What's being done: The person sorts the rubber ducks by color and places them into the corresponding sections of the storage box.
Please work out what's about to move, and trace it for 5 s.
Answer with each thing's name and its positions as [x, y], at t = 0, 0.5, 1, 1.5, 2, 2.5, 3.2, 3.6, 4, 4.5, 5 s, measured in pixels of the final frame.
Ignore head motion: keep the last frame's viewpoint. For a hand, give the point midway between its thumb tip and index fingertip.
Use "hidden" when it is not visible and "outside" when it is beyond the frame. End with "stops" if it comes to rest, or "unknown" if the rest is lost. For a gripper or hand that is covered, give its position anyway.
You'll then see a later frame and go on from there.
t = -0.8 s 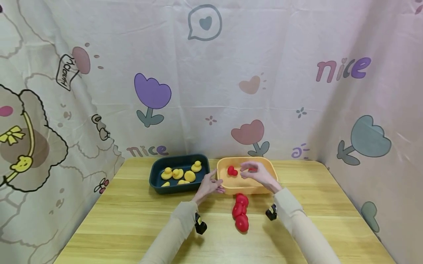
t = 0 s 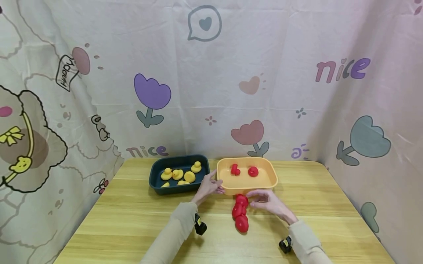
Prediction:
red rubber duck: [242, 201] [242, 201] [242, 201] [241, 200] [239, 201] [237, 202] [236, 203] stops
right hand: [245, 203] [244, 203] [243, 205] [243, 205] [241, 207] [236, 208] [236, 208] [233, 205] [230, 207] [230, 207] [233, 204]

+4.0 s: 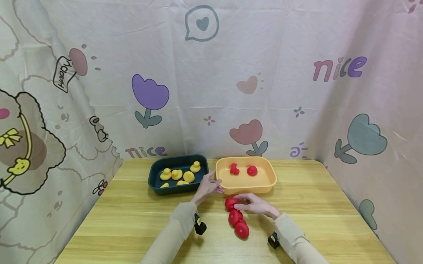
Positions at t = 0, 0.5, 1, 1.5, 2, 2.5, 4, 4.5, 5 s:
red rubber duck: [231, 204] [231, 205] [233, 202] [234, 194] [233, 185] [232, 176] [226, 183] stops
right hand: [230, 206] [229, 207] [232, 203] [234, 196] [235, 188] [233, 180] [231, 176] [235, 186] [237, 211]

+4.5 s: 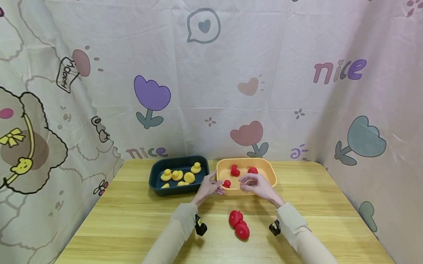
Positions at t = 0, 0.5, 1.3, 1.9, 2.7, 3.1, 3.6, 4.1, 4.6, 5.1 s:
red rubber duck: [235, 218] [235, 218] [235, 218] [236, 218] [236, 217] [237, 216] [237, 210] [239, 199] [241, 187] [242, 179]
right hand: [236, 187] [238, 212] [235, 218] [235, 220] [234, 219] [236, 215] [236, 210] [239, 199] [241, 186] [241, 178]

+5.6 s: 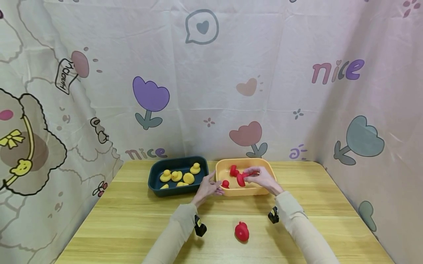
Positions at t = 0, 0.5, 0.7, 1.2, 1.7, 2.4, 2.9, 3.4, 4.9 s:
red rubber duck: [242, 232] [242, 232] [242, 232] [242, 232] [242, 232] [242, 232] [242, 232] [242, 233] [242, 220]
right hand: [240, 178] [242, 179] [243, 182] [243, 198] [244, 214] [240, 224] [238, 229] [237, 232] [238, 221]

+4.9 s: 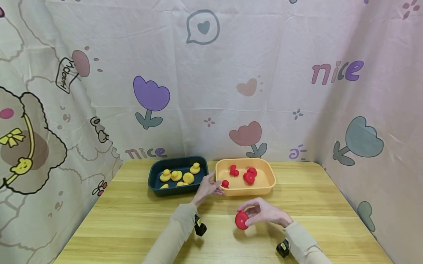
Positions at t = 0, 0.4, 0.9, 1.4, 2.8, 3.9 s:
red rubber duck: [242, 220] [241, 208] [243, 191] [250, 179] [248, 175] [242, 184]
right hand: [238, 220] [238, 207] [241, 190] [248, 178] [243, 175] [250, 171]

